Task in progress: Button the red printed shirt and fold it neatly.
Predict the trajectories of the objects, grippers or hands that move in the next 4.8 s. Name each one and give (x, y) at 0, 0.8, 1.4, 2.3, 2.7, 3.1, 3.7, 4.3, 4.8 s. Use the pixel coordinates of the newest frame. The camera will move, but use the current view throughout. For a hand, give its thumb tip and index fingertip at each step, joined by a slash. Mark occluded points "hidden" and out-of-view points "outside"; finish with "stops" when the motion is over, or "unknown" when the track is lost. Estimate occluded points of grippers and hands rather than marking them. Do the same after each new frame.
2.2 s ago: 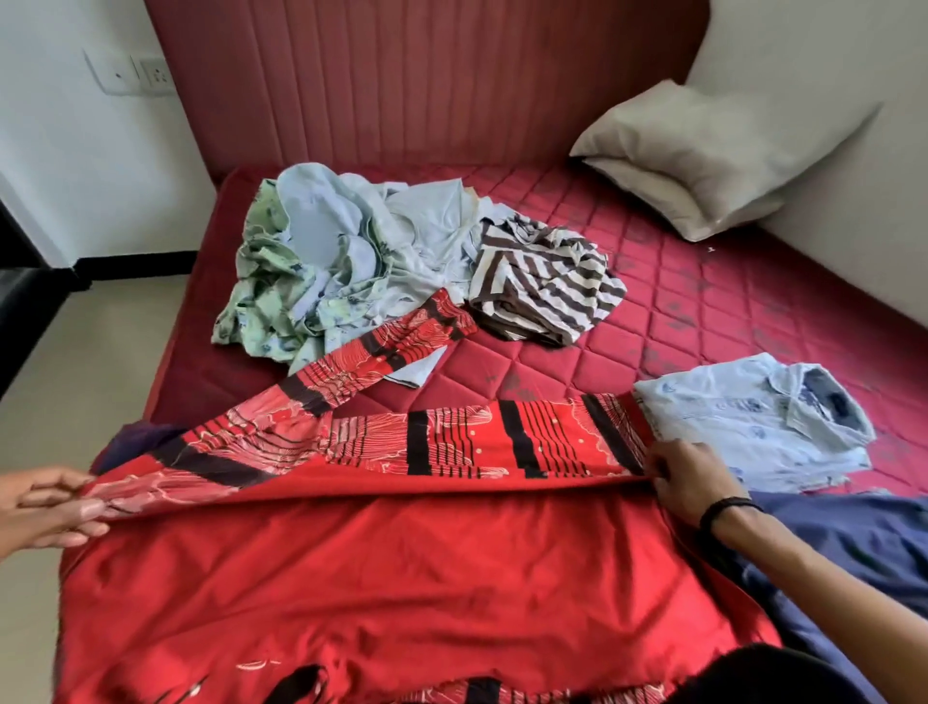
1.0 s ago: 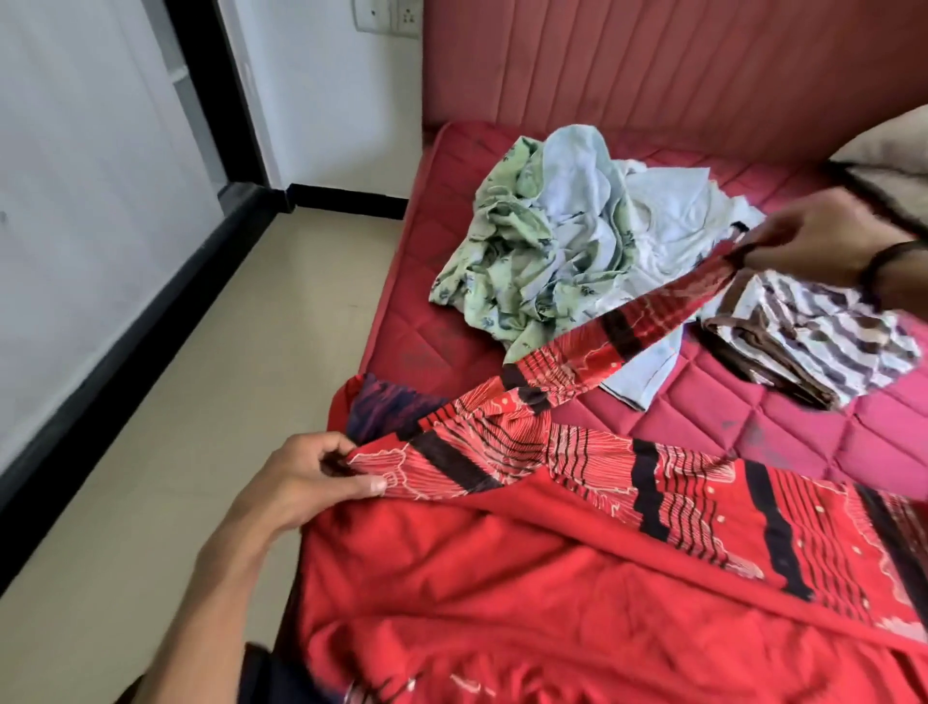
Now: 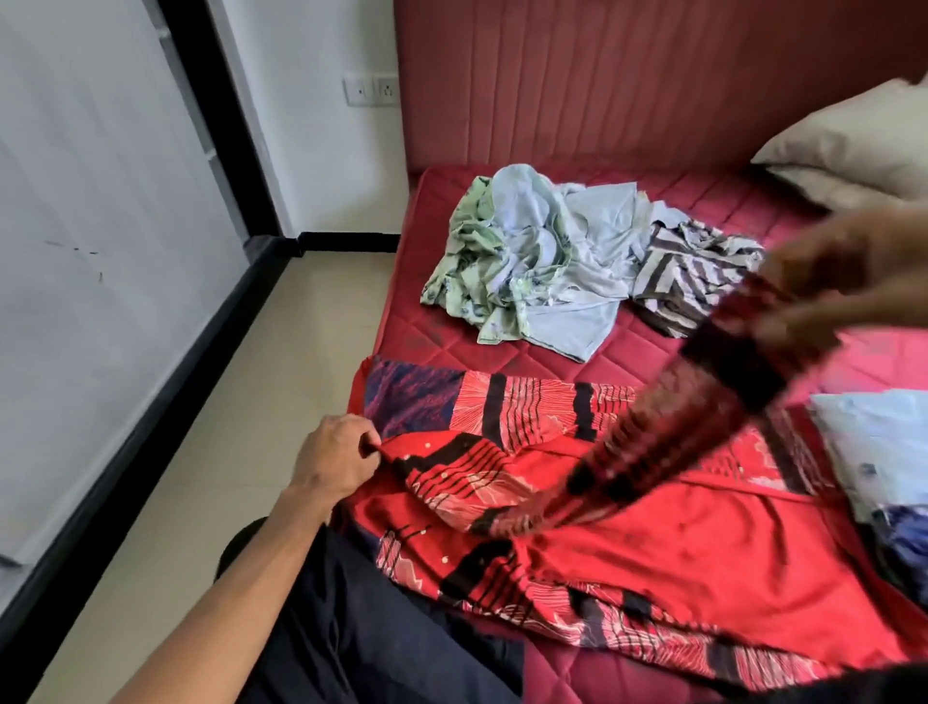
red printed shirt: hidden (599, 505) (575, 501) (572, 508) (581, 506) (582, 511) (593, 516) (603, 473) (578, 440)

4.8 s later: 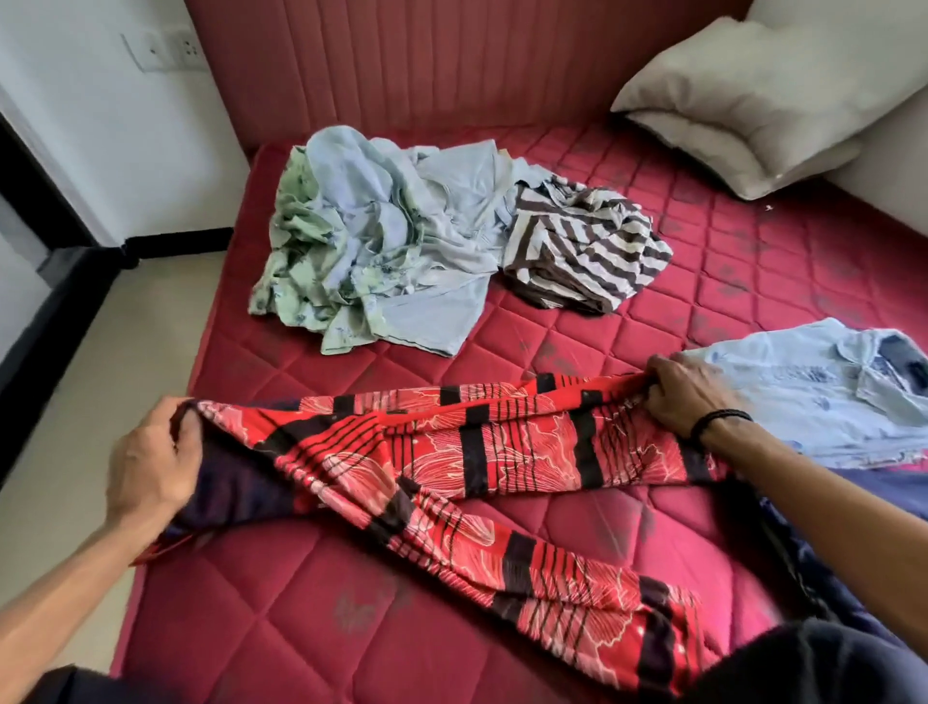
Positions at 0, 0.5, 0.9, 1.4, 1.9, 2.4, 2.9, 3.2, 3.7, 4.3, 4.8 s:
red printed shirt: (442, 457) (439, 457) (447, 461) (441, 450) (434, 440) (429, 442) (439, 442) (452, 443) (388, 451) (350, 448) (339, 447)
left hand: (189, 416)/(189, 415) (188, 419)/(181, 435) (187, 439)/(179, 420) (223, 443)/(230, 436) (222, 482)/(220, 470) (378, 474)/(388, 459) (381, 402)/(379, 397) (369, 391)/(352, 404) (480, 389)/(485, 410) (435, 420)/(437, 413) (438, 390)/(413, 421)
right hand: (658, 388)/(657, 383) (631, 366)/(642, 361) (568, 675)/(565, 660) (522, 243)/(534, 236) (649, 457)/(617, 451) (635, 463)/(635, 432) (641, 436)/(686, 435) (625, 445)/(692, 443) (577, 397)/(594, 381) (485, 437)/(490, 382) (468, 484)/(472, 416)

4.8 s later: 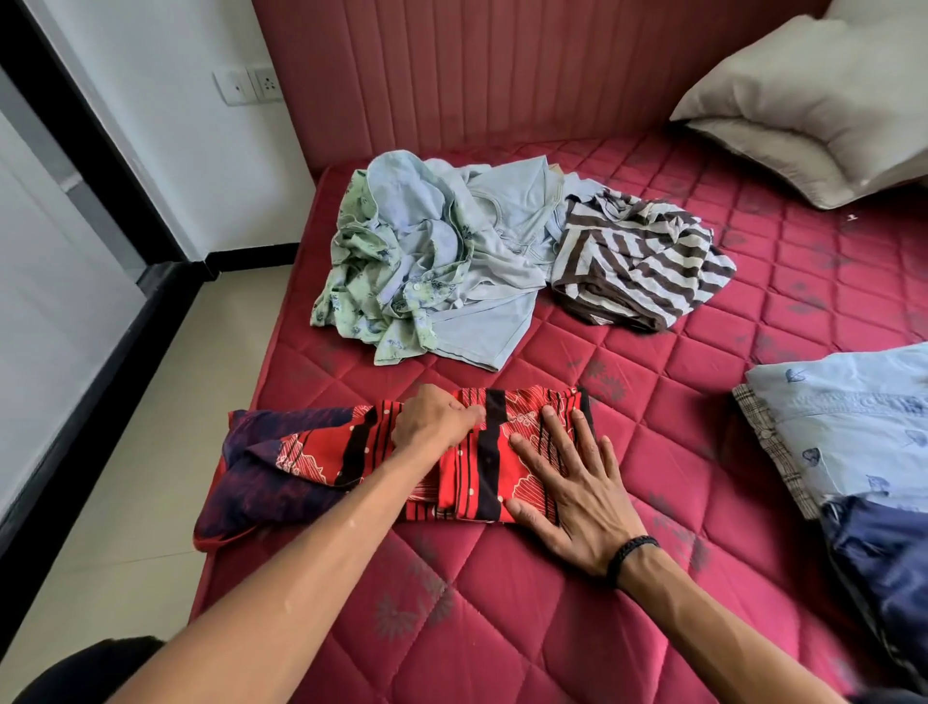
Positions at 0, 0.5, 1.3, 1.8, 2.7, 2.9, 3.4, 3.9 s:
red printed shirt: (392, 456) (399, 458) (515, 540) (465, 501) (439, 517) (488, 516) (481, 593) (485, 597)
left hand: (487, 406)/(461, 435) (526, 422)/(510, 395) (585, 402)/(633, 471) (414, 458)/(387, 436) (371, 437)/(462, 449) (457, 486)/(496, 526) (446, 633)/(420, 649) (421, 652)/(408, 676)
right hand: (513, 500)/(519, 432) (528, 471)/(529, 420) (608, 488)/(627, 479) (475, 525)/(483, 468) (480, 606)/(452, 576) (460, 668)/(422, 648) (528, 580)/(548, 592) (539, 570)/(557, 587)

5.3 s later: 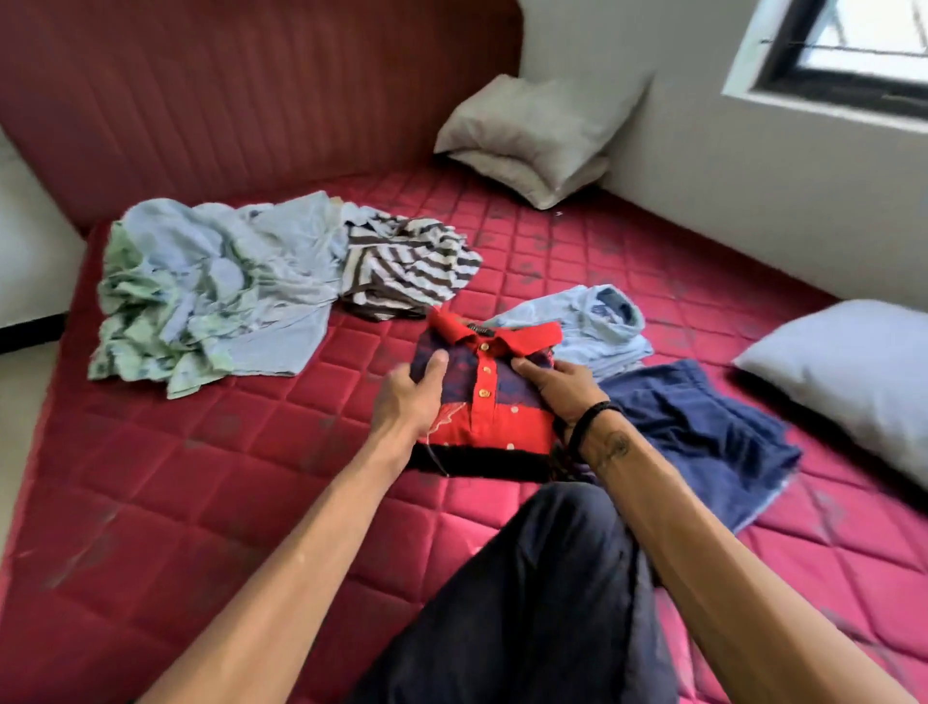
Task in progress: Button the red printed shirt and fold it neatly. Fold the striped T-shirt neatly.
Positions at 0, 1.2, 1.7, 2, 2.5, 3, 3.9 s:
red printed shirt: (486, 395) (680, 437) (602, 426) hidden hidden hidden hidden
brown and white striped T-shirt: (406, 266) (406, 266) (406, 266) (406, 266) (401, 262) (332, 368) (122, 304)
left hand: (445, 350)/(441, 384) (563, 386)/(567, 383) (288, 333)/(289, 342) (226, 369)/(227, 368) (311, 366)/(300, 353) (294, 411)/(279, 416) (4, 302)/(36, 262)
right hand: (502, 363)/(513, 376) (736, 421)/(785, 441) (339, 347)/(382, 316) (308, 368)/(321, 348) (388, 321)/(389, 302) (250, 514)/(263, 513) outside

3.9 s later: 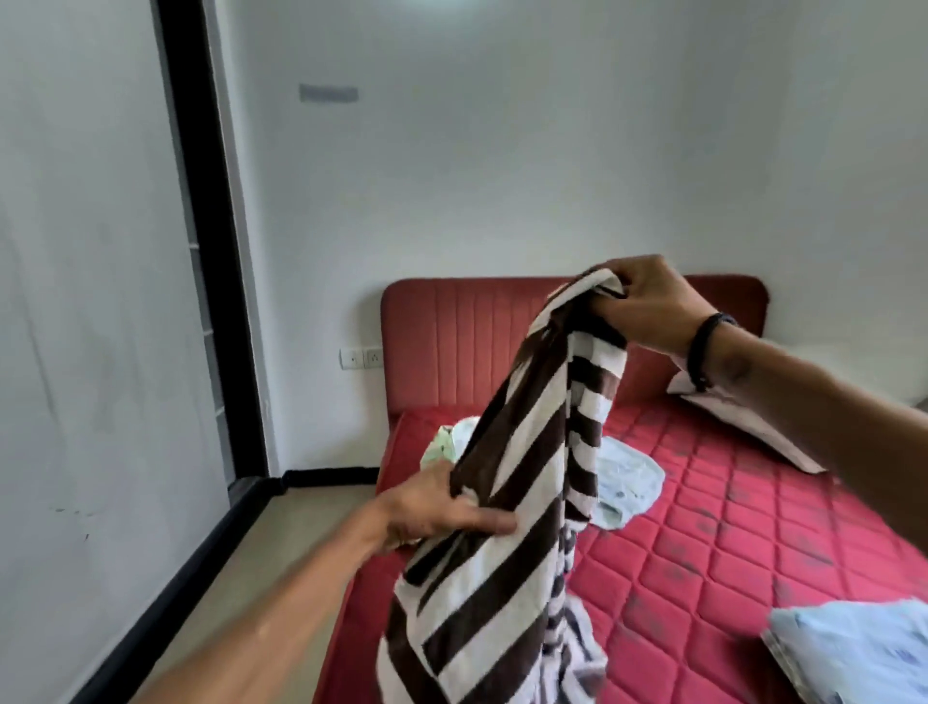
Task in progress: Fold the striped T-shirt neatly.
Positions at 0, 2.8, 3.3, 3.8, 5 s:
brown and white striped T-shirt: (515, 523) (730, 398) (617, 624) (522, 654) (535, 654)
left hand: (512, 528)/(513, 497) (553, 264)/(567, 257) (470, 498)/(486, 479) (386, 503)/(391, 493) outside

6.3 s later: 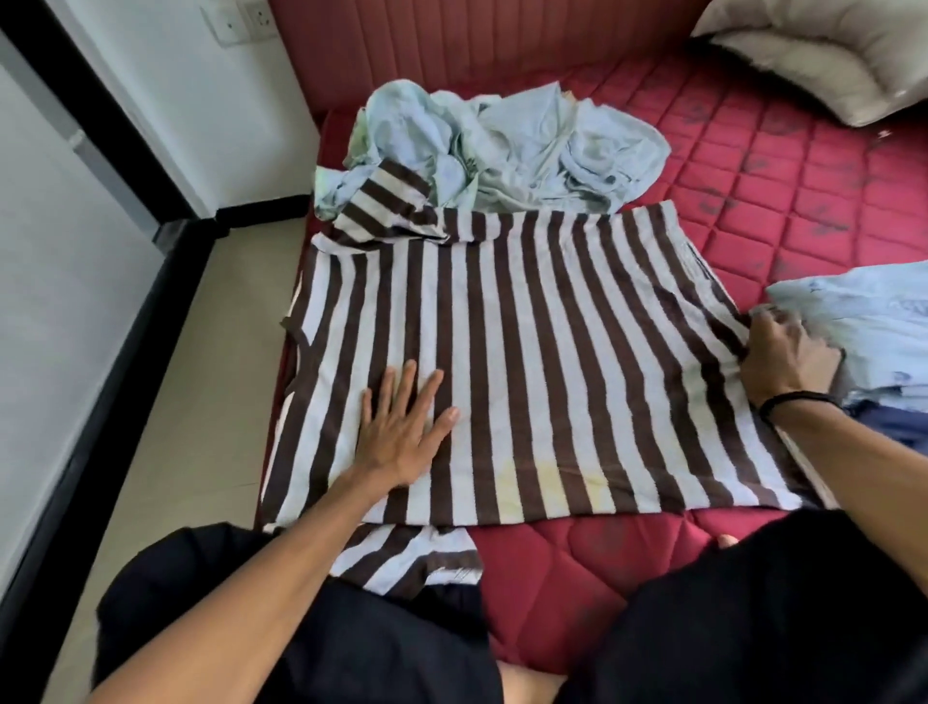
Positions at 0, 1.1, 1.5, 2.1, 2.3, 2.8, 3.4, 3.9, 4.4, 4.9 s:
brown and white striped T-shirt: (522, 370) (504, 358) (518, 310) (495, 309) (501, 305) (495, 310) (491, 308) (515, 392) stops
left hand: (450, 411)/(437, 370) (327, 456)/(347, 451) (356, 286)/(376, 283) (285, 390)/(293, 394) (292, 372)/(283, 407) (252, 370)/(245, 419) (272, 419)/(311, 388) (316, 426)/(289, 442) (310, 359)/(316, 346) (316, 367)/(316, 371)
right hand: (769, 352)/(760, 337) (746, 438)/(750, 425) (723, 304)/(723, 308) (634, 306)/(652, 283) (518, 444)/(525, 367) (586, 407)/(571, 367) (737, 362)/(721, 362) (686, 438)/(675, 447) (355, 424)/(367, 383) (390, 388)/(397, 376)

